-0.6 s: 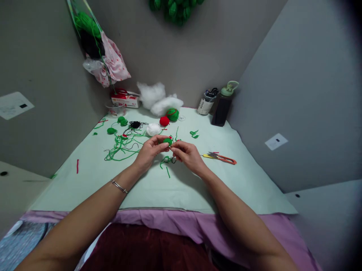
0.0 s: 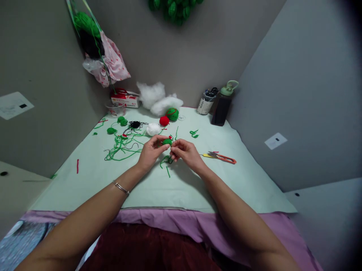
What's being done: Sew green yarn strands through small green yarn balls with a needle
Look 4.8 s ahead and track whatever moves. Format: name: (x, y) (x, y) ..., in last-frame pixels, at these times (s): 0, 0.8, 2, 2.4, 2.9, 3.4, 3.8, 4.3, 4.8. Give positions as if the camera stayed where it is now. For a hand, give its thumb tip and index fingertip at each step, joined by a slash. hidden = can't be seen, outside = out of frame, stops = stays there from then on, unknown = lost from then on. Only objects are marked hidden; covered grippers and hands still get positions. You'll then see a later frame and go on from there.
small green crocheted ball: (167, 142) (167, 140) (169, 147) (167, 147) (170, 147) (170, 149) (171, 151) (169, 145) (169, 147)
needle threaded with dark yarn: (171, 146) (171, 144) (174, 146) (214, 125) (175, 146) (174, 149) (184, 142) (180, 148) (175, 147)
left hand: (170, 145)/(168, 140) (168, 142)/(166, 139) (171, 152)/(172, 145) (167, 152)/(170, 146) (170, 151)/(170, 144) (170, 154)/(173, 148) (169, 156)/(175, 149) (172, 150)/(171, 143) (171, 152)/(170, 145)
right hand: (169, 148)/(173, 150) (171, 148)/(170, 148) (174, 145)/(175, 147) (214, 123)/(216, 127) (177, 146)/(177, 148) (174, 150)/(174, 153) (184, 142)/(185, 144) (180, 149)/(185, 155) (176, 149)/(175, 150)

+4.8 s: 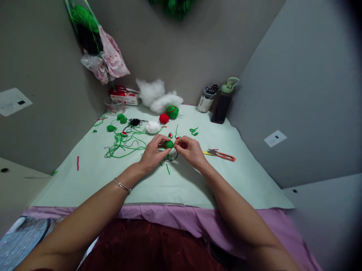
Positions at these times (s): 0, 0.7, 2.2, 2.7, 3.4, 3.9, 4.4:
small green crocheted ball: (169, 145) (170, 144) (171, 145) (168, 140) stops
left hand: (170, 149)/(170, 143) (171, 149)/(171, 142) (172, 145)/(172, 140) (169, 142)/(170, 136) (167, 141)/(166, 134) stops
right hand: (176, 146)/(175, 147) (177, 141)/(176, 144) (174, 142)/(175, 146) (178, 141)/(175, 138) (176, 144)/(173, 146) stops

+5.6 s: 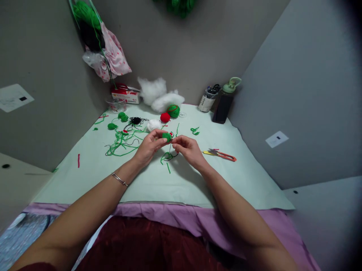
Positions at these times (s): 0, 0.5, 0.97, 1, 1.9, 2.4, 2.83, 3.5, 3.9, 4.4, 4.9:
small green crocheted ball: (167, 138) (170, 142) (173, 149) (174, 149) (173, 149) (171, 142) stops
needle threaded with dark yarn: (171, 142) (174, 138) (190, 129) (192, 128) (219, 121) (177, 142) stops
left hand: (169, 140)/(167, 135) (172, 143)/(172, 138) (176, 150)/(174, 146) (176, 150)/(174, 146) (173, 151)/(177, 147) (171, 148)/(174, 139) (170, 148)/(173, 139) (170, 148)/(173, 140) (174, 150)/(173, 142) stops
right hand: (172, 145)/(173, 144) (175, 140)/(175, 140) (188, 129)/(190, 131) (191, 127)/(193, 129) (219, 119)/(221, 124) (179, 142)/(175, 143) (179, 143)/(176, 145) (179, 144)/(177, 147) (178, 144)/(176, 145) (175, 143)/(177, 145) (176, 142)/(179, 145)

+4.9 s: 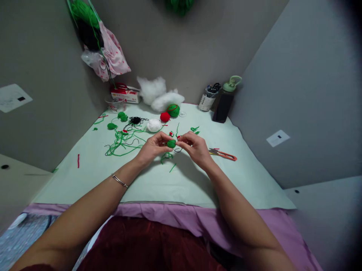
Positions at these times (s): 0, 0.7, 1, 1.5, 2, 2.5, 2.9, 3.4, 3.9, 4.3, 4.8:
small green crocheted ball: (171, 144) (170, 146) (172, 146) (157, 136) (165, 135) (168, 141) (174, 148) (169, 137) (167, 134) (167, 136) (169, 137)
needle threaded with dark yarn: (177, 142) (174, 141) (175, 142) (236, 116) (202, 123) (179, 140) (182, 137) (171, 150) (173, 142) stops
left hand: (174, 151)/(171, 142) (172, 151)/(175, 143) (173, 151)/(176, 144) (160, 140)/(159, 135) (164, 136)/(170, 131) (172, 146)/(174, 136) (175, 153)/(179, 144) (171, 143)/(169, 133) (169, 138)/(166, 131) (169, 140)/(165, 133) (171, 140)/(166, 137)
right hand: (176, 142)/(179, 144) (177, 146)/(173, 146) (176, 141)/(177, 146) (236, 112)/(231, 122) (201, 125)/(201, 126) (179, 138)/(180, 142) (183, 136)/(183, 139) (172, 149)/(172, 151) (174, 144)/(173, 144) (173, 144)/(172, 145) (171, 142)/(173, 146)

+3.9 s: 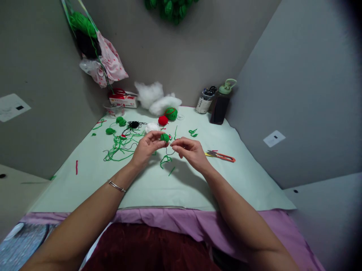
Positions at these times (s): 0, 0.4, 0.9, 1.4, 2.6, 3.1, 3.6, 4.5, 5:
small green crocheted ball: (165, 138) (165, 140) (167, 140) (165, 140) (170, 149) (172, 157) (171, 150) (172, 150) (168, 145)
needle threaded with dark yarn: (171, 146) (170, 146) (170, 146) (169, 147) (180, 137) (223, 121) (191, 132) (176, 149) (184, 139)
left hand: (166, 142)/(164, 135) (167, 143)/(163, 137) (169, 144)/(164, 141) (169, 146)/(165, 138) (173, 154)/(173, 147) (173, 162)/(175, 157) (173, 154)/(171, 147) (173, 155)/(171, 148) (171, 149)/(168, 142)
right hand: (172, 148)/(171, 147) (171, 148)/(170, 149) (169, 146)/(171, 149) (168, 147)/(173, 148) (181, 137)/(182, 139) (220, 119)/(222, 125) (193, 133)/(193, 133) (177, 151)/(176, 154) (184, 138)/(180, 134)

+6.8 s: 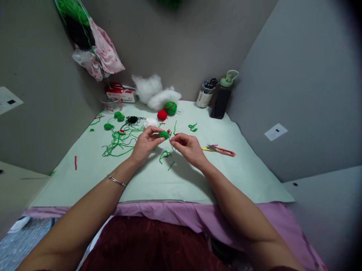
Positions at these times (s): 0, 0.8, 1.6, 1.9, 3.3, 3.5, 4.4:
small green crocheted ball: (163, 135) (164, 136) (163, 135) (164, 136) (170, 150) (169, 144) (167, 141)
needle threaded with dark yarn: (170, 140) (170, 140) (169, 138) (170, 140) (209, 117) (190, 126) (176, 140)
left hand: (165, 139)/(162, 132) (167, 140)/(163, 134) (165, 138)/(162, 132) (166, 138)/(163, 133) (172, 148)/(175, 146) (170, 145)/(173, 139) (170, 146)/(169, 138)
right hand: (171, 143)/(171, 144) (168, 143)/(171, 142) (172, 143)/(167, 141) (172, 143)/(170, 141) (208, 117)/(211, 119) (191, 126)/(191, 127) (179, 141)/(176, 145)

